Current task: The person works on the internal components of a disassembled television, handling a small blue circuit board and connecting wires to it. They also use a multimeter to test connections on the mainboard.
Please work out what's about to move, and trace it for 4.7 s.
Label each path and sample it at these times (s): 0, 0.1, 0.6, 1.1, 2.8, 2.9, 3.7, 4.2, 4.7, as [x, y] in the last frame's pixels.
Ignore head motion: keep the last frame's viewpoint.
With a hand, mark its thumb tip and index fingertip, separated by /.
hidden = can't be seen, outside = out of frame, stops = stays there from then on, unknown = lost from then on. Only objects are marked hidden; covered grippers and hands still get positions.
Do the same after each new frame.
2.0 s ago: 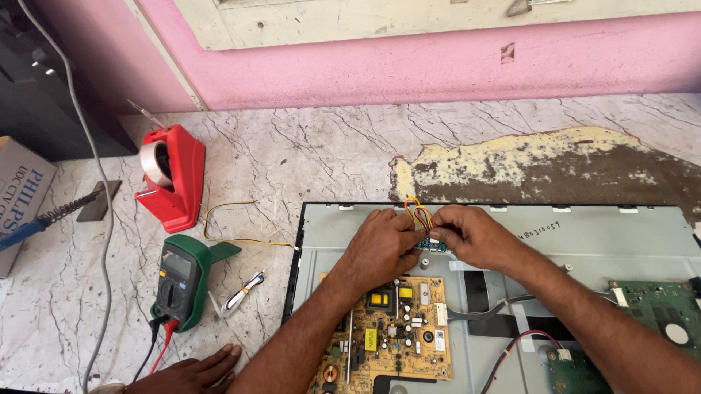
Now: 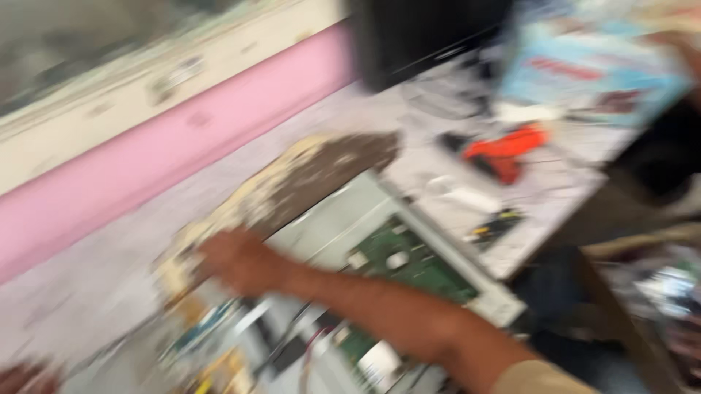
small black circuit board: [493, 228] [493, 228] [493, 228] [493, 228] hidden [282, 204] [173, 234] [175, 238] [173, 240]
narrow blue circuit board: [199, 332] [199, 332] [199, 332] [199, 332] [199, 332] [199, 332] [199, 332] [199, 332] [193, 318]
yellow, red and black wire bundle: [186, 306] [186, 306] [147, 314] [184, 293] [138, 307] [140, 311] [138, 310] [141, 313] [133, 300]
left hand: [70, 317]/[63, 309] [36, 361]/[31, 348] [130, 317]/[123, 304] [163, 286]/[170, 286] [138, 291]/[132, 272] [137, 291]/[133, 272] [147, 301]/[154, 286] [152, 304]/[158, 292] [139, 298]/[136, 273]
right hand: [217, 280]/[202, 272] [233, 246]/[215, 236] [171, 198]/[166, 180] [486, 190]/[474, 168] unknown

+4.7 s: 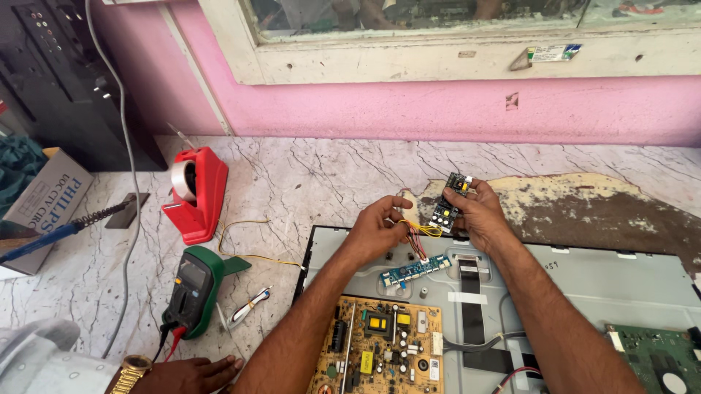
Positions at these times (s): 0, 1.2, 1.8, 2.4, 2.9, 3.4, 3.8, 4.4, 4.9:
yellow, red and black wire bundle: [418, 232] [403, 228] [407, 247] [410, 250] [413, 248] stops
left hand: [404, 229]/[411, 209] [382, 199]/[390, 193] [397, 234]/[405, 229] [410, 234]/[411, 231] [417, 215]/[415, 217] [419, 218]/[415, 220] [419, 218]/[415, 219] [419, 218]/[415, 221] [413, 211]/[411, 206]

